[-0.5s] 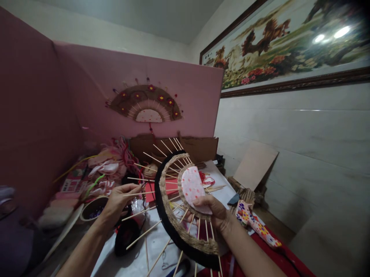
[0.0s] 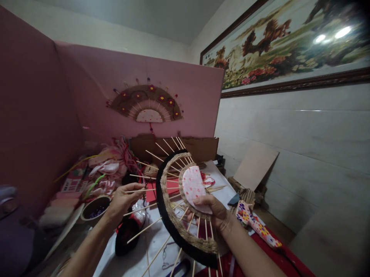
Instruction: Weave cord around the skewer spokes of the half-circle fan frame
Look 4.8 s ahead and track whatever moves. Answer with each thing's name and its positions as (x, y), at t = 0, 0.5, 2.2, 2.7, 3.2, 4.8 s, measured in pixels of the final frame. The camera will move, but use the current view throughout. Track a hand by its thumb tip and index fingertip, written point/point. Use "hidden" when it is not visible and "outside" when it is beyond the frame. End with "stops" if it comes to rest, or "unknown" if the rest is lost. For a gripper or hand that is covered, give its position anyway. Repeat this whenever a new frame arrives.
half-circle woven fan frame: (181, 200) (182, 200) (188, 190) (224, 168) (229, 169) (249, 172)
left hand: (147, 190)/(146, 189) (154, 194)/(152, 196) unknown
right hand: (196, 203)/(187, 205) (195, 202)/(187, 206) (197, 189)/(194, 190) (221, 174)/(222, 172) (226, 174)/(226, 172) (237, 174)/(237, 172)

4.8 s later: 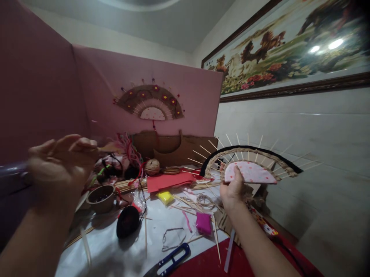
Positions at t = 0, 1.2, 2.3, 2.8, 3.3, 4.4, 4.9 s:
half-circle woven fan frame: (246, 164) (235, 162) (234, 162) (232, 162) (232, 162) (230, 163) (227, 163)
red pipe cleaner: (138, 160) (144, 158) (143, 158) (144, 165) hidden (146, 139) (134, 147)
right hand: (234, 166)/(234, 165) (225, 166)/(222, 164) (225, 166)/(224, 164) (224, 166)/(224, 164) (223, 167)/(222, 164) stops

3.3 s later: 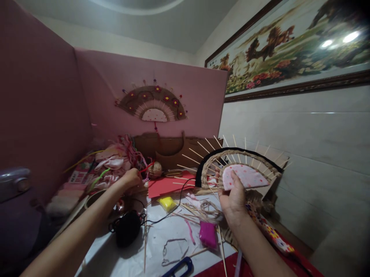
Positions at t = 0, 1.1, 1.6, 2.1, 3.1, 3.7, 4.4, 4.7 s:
half-circle woven fan frame: (239, 166) (237, 167) (233, 168) (232, 168) (230, 169) (229, 169) (226, 166) (226, 167)
red pipe cleaner: hidden (147, 141) (135, 149) (131, 142) (124, 139) (131, 120) (146, 135) (145, 137)
right hand: (229, 172)/(228, 168) (228, 172)/(229, 169) (227, 173)/(227, 169) (226, 173)/(225, 170) (225, 174)/(225, 171) (222, 174)/(223, 171) stops

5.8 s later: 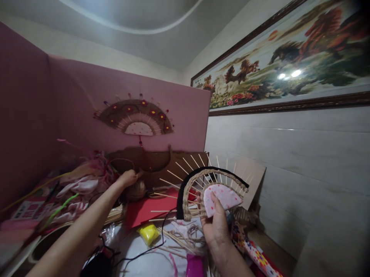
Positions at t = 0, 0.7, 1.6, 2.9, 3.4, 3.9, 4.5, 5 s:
half-circle woven fan frame: (213, 187) (209, 187) (210, 190) (206, 193) (178, 205) (138, 221) (115, 241) (104, 238)
black cord: (149, 250) (149, 250) (149, 250) (149, 250) (149, 250) (157, 251) (168, 252) (164, 215)
left hand: (142, 175)/(140, 173) (144, 189)/(145, 189) (193, 238)/(190, 248) (192, 237)/(193, 241) (162, 219)/(163, 220) (119, 214)/(131, 206) (98, 238)/(109, 226) (88, 237)/(97, 226)
right hand: (209, 194)/(210, 191) (211, 195)/(209, 192) (205, 201)/(202, 194) (204, 212)/(189, 220) (174, 238)/(174, 227) (173, 231)/(173, 240) (165, 238)/(162, 228) (172, 220)/(173, 231)

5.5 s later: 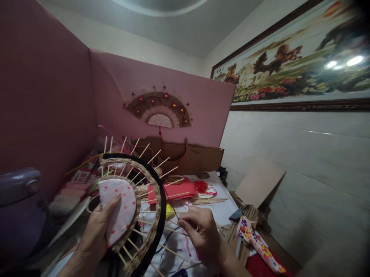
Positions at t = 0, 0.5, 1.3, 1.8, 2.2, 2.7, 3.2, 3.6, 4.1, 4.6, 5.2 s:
half-circle woven fan frame: (133, 202) (128, 205) (133, 208) (132, 206) (131, 205) (124, 199) (121, 194) (119, 196) (123, 199) (129, 198) (132, 194)
black cord: (175, 212) (179, 205) (168, 216) (170, 219) (169, 222) (175, 218) (165, 230) (166, 222) (160, 235) (162, 229) (165, 231)
left hand: (123, 201)/(124, 196) (117, 199)/(122, 194) (124, 202)/(130, 196) (123, 201)/(128, 195) (122, 202)/(127, 196) (114, 197)/(116, 192) (110, 197)/(111, 190) (107, 197)/(110, 191) (111, 198)/(117, 192) (119, 202)/(124, 194) (123, 201)/(129, 192)
right hand: (181, 222)/(180, 225) (187, 214)/(183, 217) (173, 228)/(168, 229) (176, 227)/(169, 227) (176, 233)/(168, 229) (181, 227)/(178, 230) (177, 246)/(168, 244) (179, 232)/(169, 231) (165, 246)/(158, 248) (172, 241)/(165, 233) (172, 240)/(164, 234)

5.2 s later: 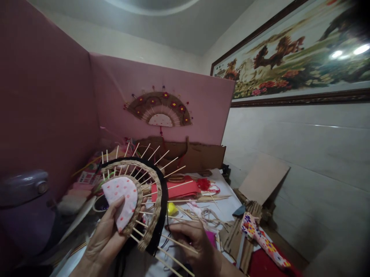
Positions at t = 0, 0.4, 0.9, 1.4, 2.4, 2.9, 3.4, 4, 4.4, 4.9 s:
half-circle woven fan frame: (135, 192) (136, 188) (116, 179) (123, 171) (134, 159) (142, 160) (148, 160) (157, 160) (156, 163) (153, 163)
black cord: (168, 226) (172, 222) (171, 212) (178, 202) (188, 202) (179, 210) (179, 209) (187, 203) stops
left hand: (127, 200)/(133, 191) (132, 207)/(133, 191) (121, 200)/(122, 186) unknown
right hand: (176, 236)/(168, 230) (176, 232)/(169, 231) (181, 224)/(173, 221) (187, 215)/(183, 216) (198, 219)/(192, 213) (186, 227)/(177, 225) (183, 222)/(178, 225) (189, 215)/(184, 208) (192, 210)/(186, 208) (189, 208)/(185, 210)

